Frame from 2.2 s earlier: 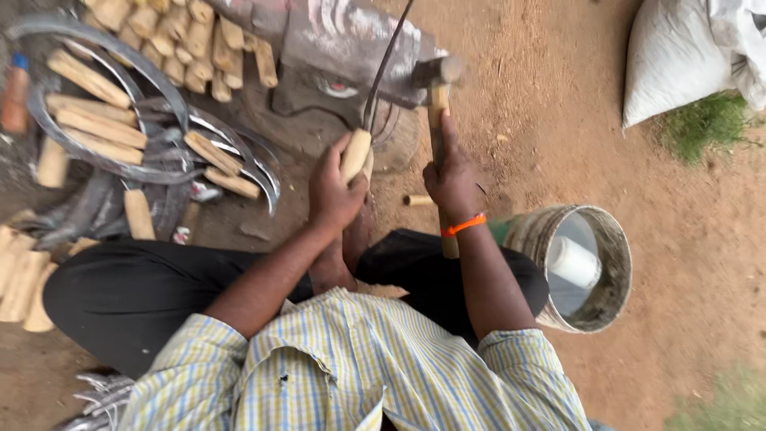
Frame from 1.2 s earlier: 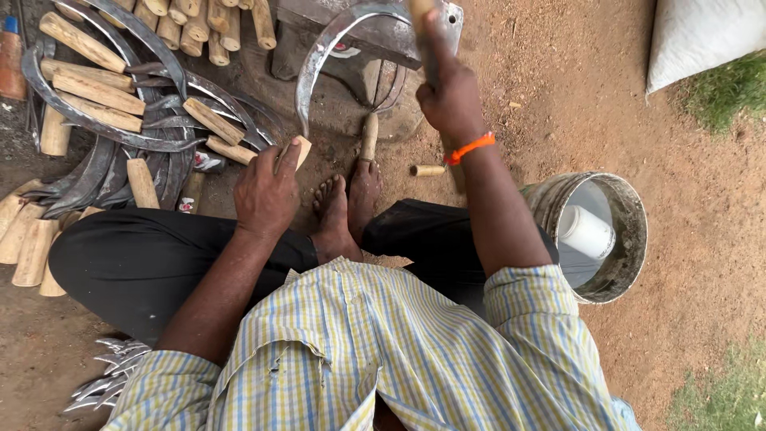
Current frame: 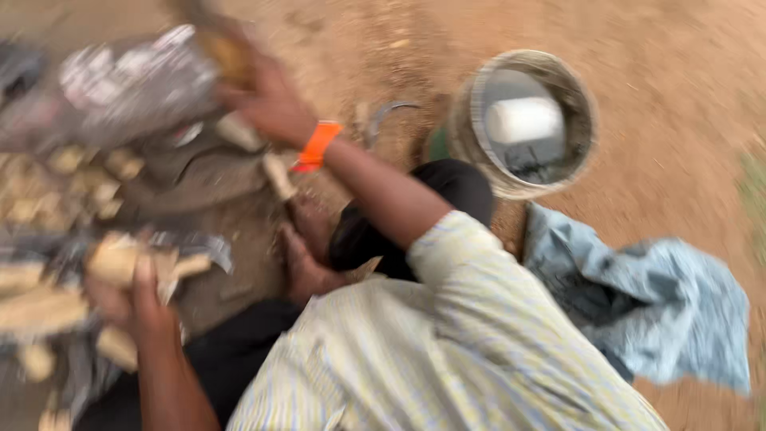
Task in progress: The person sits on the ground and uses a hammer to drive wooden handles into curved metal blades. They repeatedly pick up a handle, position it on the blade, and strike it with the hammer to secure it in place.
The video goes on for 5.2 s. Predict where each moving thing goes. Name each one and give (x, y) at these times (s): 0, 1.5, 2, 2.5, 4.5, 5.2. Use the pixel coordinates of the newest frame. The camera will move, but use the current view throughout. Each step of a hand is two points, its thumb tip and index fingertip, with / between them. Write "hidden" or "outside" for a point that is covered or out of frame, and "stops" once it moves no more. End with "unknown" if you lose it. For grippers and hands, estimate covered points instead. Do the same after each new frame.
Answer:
wooden-handled hammer: (225, 54) (273, 97) (231, 84) (243, 76) hidden (262, 130)
sickle with wooden handle: (138, 254) hidden (218, 42) hidden outside hidden
right hand: (213, 89)/(210, 32) (313, 134)/(289, 84) (308, 132)/(274, 47) (308, 135)/(274, 64) (249, 188)/(227, 179) (382, 34)/(362, 6)

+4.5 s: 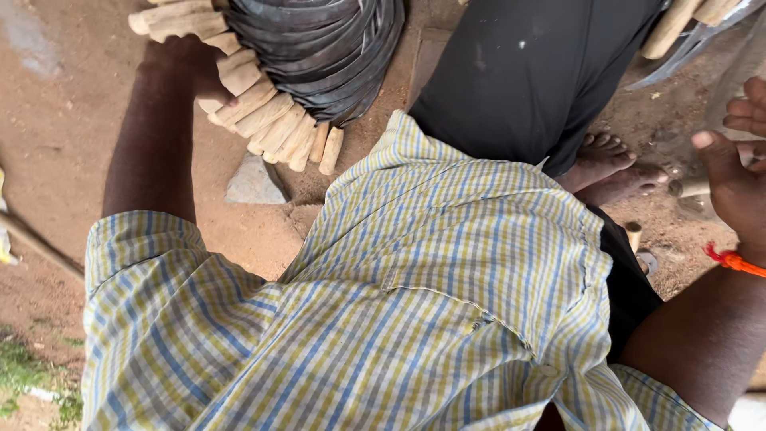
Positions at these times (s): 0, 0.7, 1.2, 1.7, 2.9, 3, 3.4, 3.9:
right hand: (710, 146)/(740, 121) outside (765, 310)/outside (679, 310)/(717, 301) (758, 216)/outside (748, 215)/outside (741, 220)/outside outside

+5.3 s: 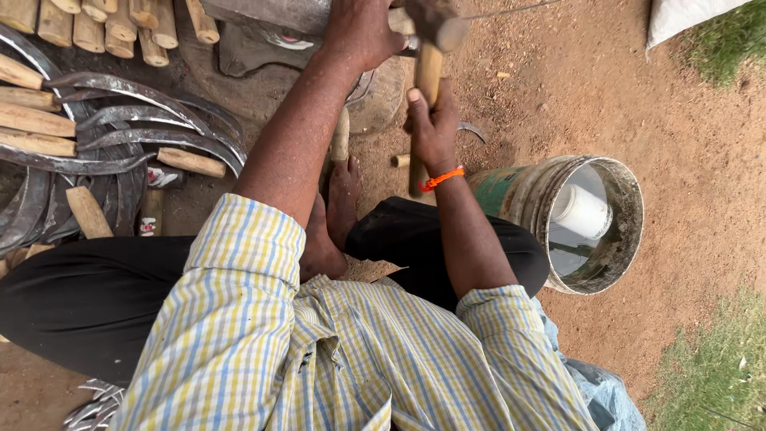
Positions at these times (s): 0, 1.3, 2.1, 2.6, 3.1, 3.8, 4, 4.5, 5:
wooden-handled hammer: (427, 74) (482, 68) (476, 72) (430, 77) (455, 79) (453, 73) (448, 82) (450, 70) (471, 84)
sickle with wooden handle: (405, 20) (441, 27) (444, 28) (409, 26) (436, 31) (435, 34) (435, 35) (435, 33) (442, 34)
left hand: (405, 41)/(398, 1) (396, 42)/(382, 5) (391, 45)/(388, 12) (389, 47)/(391, 17) (388, 47)/(387, 14) stops
right hand: (429, 89)/(432, 83) (444, 90)/(441, 77) (448, 90)/(439, 77) (438, 92)/(428, 86) (438, 97)/(428, 85) (442, 89)/(431, 82) (434, 89)/(431, 85) (439, 88)/(436, 80) (442, 99)/(424, 94)

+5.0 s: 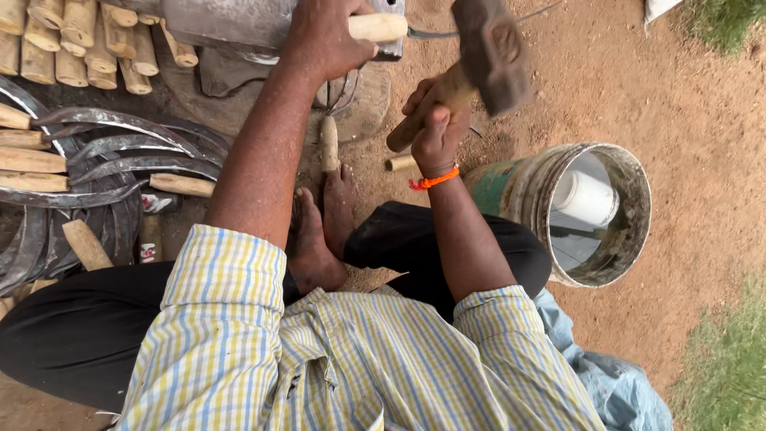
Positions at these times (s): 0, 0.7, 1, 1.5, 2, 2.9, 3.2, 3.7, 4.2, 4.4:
wooden-handled hammer: (458, 81) (463, 74) (440, 68) (454, 76) (402, 78) (452, 66) (427, 65) (413, 75) (401, 64) (406, 66)
sickle with wooden handle: (425, 34) (425, 37) (418, 36) (422, 35) (445, 30) (423, 22) (406, 11) outside (253, 21) (258, 28)
left hand: (371, 51)/(365, 17) (373, 50)/(368, 19) (368, 54)/(366, 22) (365, 53)/(361, 23) (370, 46)/outside (356, 39)/(332, 6) (357, 34)/outside outside (277, 117)/(275, 116) (280, 121)/(278, 118)
right hand: (428, 100)/(411, 96) (439, 108)/(425, 86) (429, 88)/(415, 81) (431, 91)/(414, 89) (395, 90)/(395, 97) (440, 92)/(419, 84) (427, 86)/(410, 83) (403, 84)/(399, 94) (390, 80)/(396, 90) (385, 85)/(400, 87)

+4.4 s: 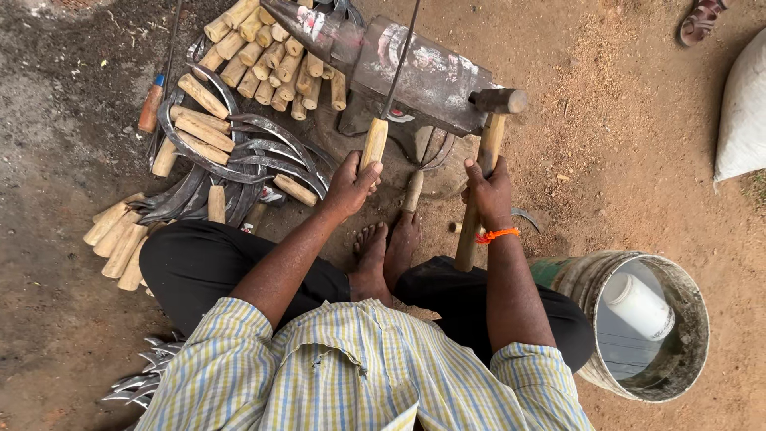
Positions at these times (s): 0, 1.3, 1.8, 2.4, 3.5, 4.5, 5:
wooden-handled hammer: (490, 150) (485, 154) (500, 146) (522, 127) (525, 135) (490, 135) (530, 122)
sickle with wooden handle: (390, 96) (409, 125) (394, 125) (388, 127) (412, 120) (431, 110) (421, 114)
left hand: (381, 161)/(378, 162) (393, 190)/(378, 160) (371, 189)/(372, 159) (353, 187)/(364, 166) (366, 168)/(385, 152) (384, 148)/(407, 136) (374, 158)/(394, 145)
right hand: (469, 159)/(480, 165) (463, 179)/(507, 137) (489, 179)/(526, 123) (504, 130)/(536, 85) (500, 153)/(536, 90) (491, 161)/(507, 101) (504, 151)/(536, 95)

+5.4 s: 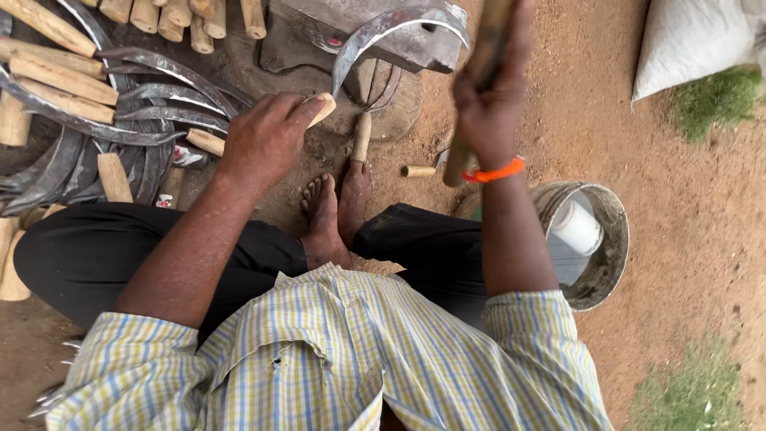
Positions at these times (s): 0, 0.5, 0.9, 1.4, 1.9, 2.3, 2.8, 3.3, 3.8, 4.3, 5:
wooden-handled hammer: (483, 54) (441, 51) (452, 57) (462, 59) (456, 79) (460, 75) (417, 43) (436, 29) (455, 33) (443, 33) (441, 60)
sickle with wooden handle: (346, 56) (330, 62) (309, 73) (277, 77) (277, 78) (313, 98) (368, 117) (368, 124) (369, 104) (371, 81) (375, 52)
left hand: (298, 125)/(317, 102) (288, 139)/(302, 113) (276, 154)/(283, 127) (254, 163)/(258, 134) (251, 168)/(261, 135) (298, 155)/(289, 125) (310, 183)/(322, 174) (306, 190)/(320, 180) (314, 169)/(325, 158) (323, 146)/(332, 138) (334, 114)/(339, 108)
right hand: (463, 85)/(492, 12) (461, 81)/(487, 6) (451, 87)/(463, 12) (448, 92)/(469, 13) (443, 111)/(466, 37) (448, 117)/(471, 47) (425, 75)/outside (429, 58)/outside (443, 72)/outside (449, 73)/outside (449, 96)/(468, 15)

